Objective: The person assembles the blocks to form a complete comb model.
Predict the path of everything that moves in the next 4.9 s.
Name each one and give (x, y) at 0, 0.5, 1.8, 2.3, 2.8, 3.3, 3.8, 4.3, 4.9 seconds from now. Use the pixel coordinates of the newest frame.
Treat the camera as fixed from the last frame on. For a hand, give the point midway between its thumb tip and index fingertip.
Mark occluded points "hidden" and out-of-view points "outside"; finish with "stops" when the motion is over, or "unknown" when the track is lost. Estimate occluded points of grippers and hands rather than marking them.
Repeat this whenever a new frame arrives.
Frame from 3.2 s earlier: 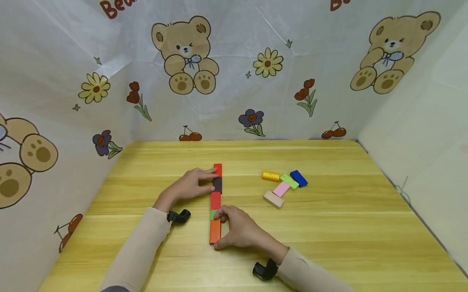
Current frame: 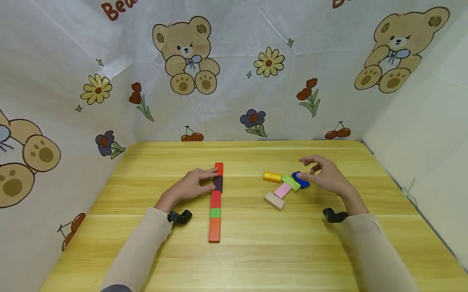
blue block: (301, 180) (301, 180) (301, 181) (306, 179) (300, 174) (288, 173) (278, 174) (261, 184) (237, 204)
right hand: (302, 168) (302, 177) (304, 182) (307, 180) (301, 176) (289, 175) (278, 176) (261, 186) (235, 207)

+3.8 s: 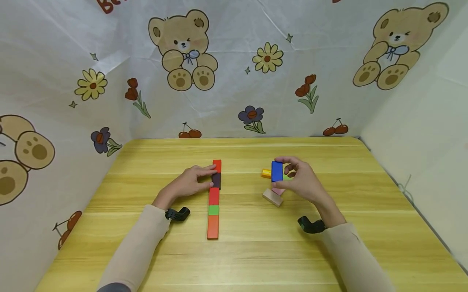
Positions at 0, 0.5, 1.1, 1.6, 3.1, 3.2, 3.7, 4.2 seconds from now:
blue block: (277, 171) (260, 182) (236, 201) (217, 231) (212, 251) stops
right hand: (277, 173) (260, 183) (234, 204) (215, 235) (209, 258) (209, 258) (210, 259) (227, 232)

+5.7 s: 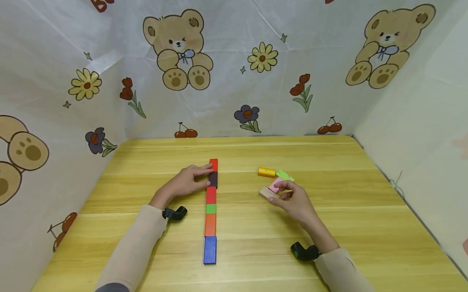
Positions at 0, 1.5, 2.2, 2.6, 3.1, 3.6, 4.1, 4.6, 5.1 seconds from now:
plain wooden block: (268, 194) (269, 195) (270, 196) (269, 197) (266, 196) (261, 187) (256, 179) (249, 165) (240, 157)
right hand: (275, 194) (277, 200) (279, 202) (278, 203) (274, 201) (269, 192) (264, 183) (257, 168) (247, 160)

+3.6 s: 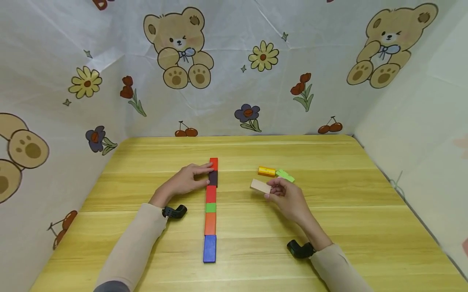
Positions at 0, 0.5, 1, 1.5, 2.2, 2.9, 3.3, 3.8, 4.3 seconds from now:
plain wooden block: (261, 187) (256, 178) (250, 165) (241, 156) (229, 160) stops
right hand: (269, 191) (264, 182) (257, 168) (248, 159) (236, 162) (234, 164) stops

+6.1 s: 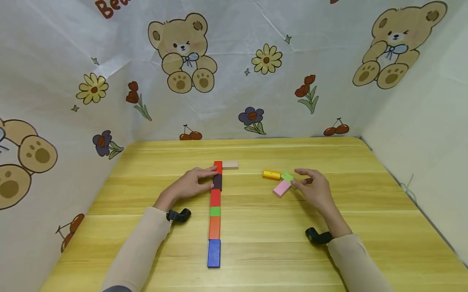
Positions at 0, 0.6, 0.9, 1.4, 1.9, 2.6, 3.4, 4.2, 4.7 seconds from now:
long light green block: (290, 179) (291, 179) (291, 179) (291, 179) (292, 179) (286, 159) (259, 161) (240, 168) (234, 176)
right hand: (298, 177) (298, 183) (297, 184) (297, 184) (300, 184) (294, 164) (268, 164) (248, 171) (241, 178)

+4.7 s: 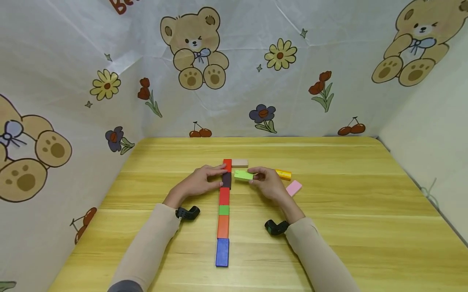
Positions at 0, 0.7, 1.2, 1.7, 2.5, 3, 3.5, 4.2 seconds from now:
right hand: (251, 177) (248, 181) (248, 181) (247, 182) (247, 179) (251, 174) (268, 170) (295, 172)

